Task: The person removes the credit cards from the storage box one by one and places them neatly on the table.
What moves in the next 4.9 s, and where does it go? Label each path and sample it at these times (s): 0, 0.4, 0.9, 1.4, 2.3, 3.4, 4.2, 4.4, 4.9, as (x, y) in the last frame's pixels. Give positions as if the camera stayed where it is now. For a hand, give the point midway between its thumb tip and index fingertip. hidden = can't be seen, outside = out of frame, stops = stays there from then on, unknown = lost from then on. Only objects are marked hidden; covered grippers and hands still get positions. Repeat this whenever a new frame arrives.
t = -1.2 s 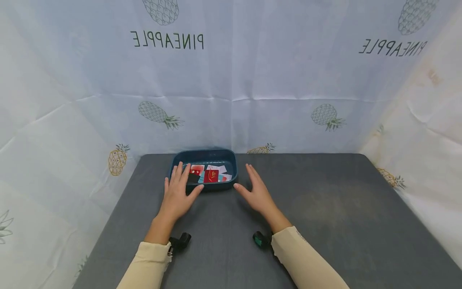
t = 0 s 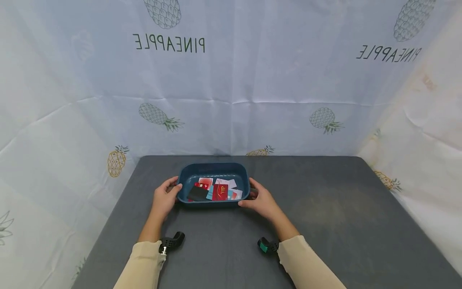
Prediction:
dark blue storage box: (214, 184) (221, 193) stops
red VIP card: (220, 192) (220, 192) (220, 192) (220, 192) (224, 203) (225, 192) (222, 186) (222, 185) (226, 173)
left hand: (177, 181) (184, 189) stops
right hand: (243, 190) (252, 200) (257, 203) (255, 203) (229, 200) (230, 196) (231, 193) (232, 191) (244, 179)

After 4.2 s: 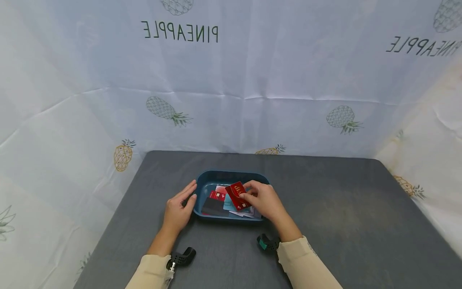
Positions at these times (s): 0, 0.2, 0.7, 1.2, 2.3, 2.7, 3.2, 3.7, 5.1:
red VIP card: (239, 196) (239, 194) (248, 182) (283, 178) (279, 186) stops
right hand: (241, 195) (242, 192) (256, 181) (290, 176) (286, 188) (286, 188) (287, 186) (286, 186) (237, 206)

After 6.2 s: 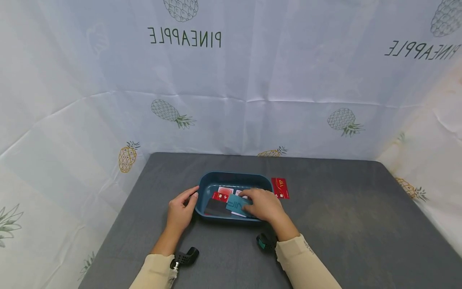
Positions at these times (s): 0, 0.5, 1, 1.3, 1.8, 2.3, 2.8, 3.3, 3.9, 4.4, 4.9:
light blue VIP card: (238, 205) (238, 205) (239, 201) (240, 197) (247, 184) (290, 169) (299, 183) (296, 186) stops
right hand: (240, 205) (240, 203) (242, 201) (244, 201) (254, 189) (298, 169) (307, 182) (304, 186) (304, 189) (304, 191) (305, 193)

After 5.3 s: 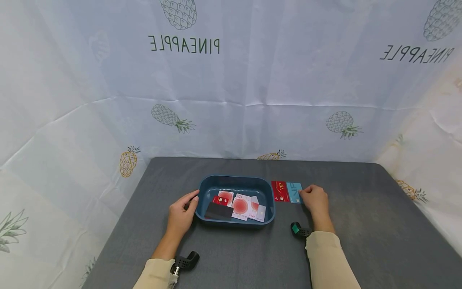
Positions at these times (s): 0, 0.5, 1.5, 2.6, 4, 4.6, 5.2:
white card with red circle: (245, 207) (245, 207) (245, 207) (244, 207) (243, 202) (246, 199) (274, 178)
right hand: (304, 195) (305, 194) (252, 192) (242, 209) (245, 209) (246, 201) (277, 177)

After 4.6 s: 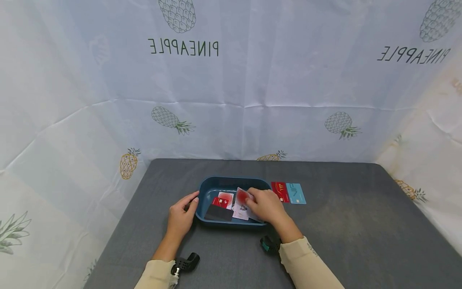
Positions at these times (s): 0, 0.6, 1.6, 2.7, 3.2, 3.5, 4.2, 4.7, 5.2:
white card with red circle: (245, 199) (273, 178) (315, 189) (312, 192) stops
right hand: (246, 202) (276, 178) (321, 190) (320, 193) (319, 191) (319, 190) (321, 192) stops

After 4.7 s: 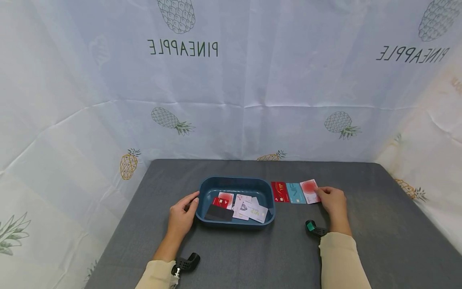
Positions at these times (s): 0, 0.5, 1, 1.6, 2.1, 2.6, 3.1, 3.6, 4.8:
right hand: (321, 191) (321, 193) (323, 196) (323, 196) (323, 196) (323, 194) (314, 177) (266, 185) (247, 204)

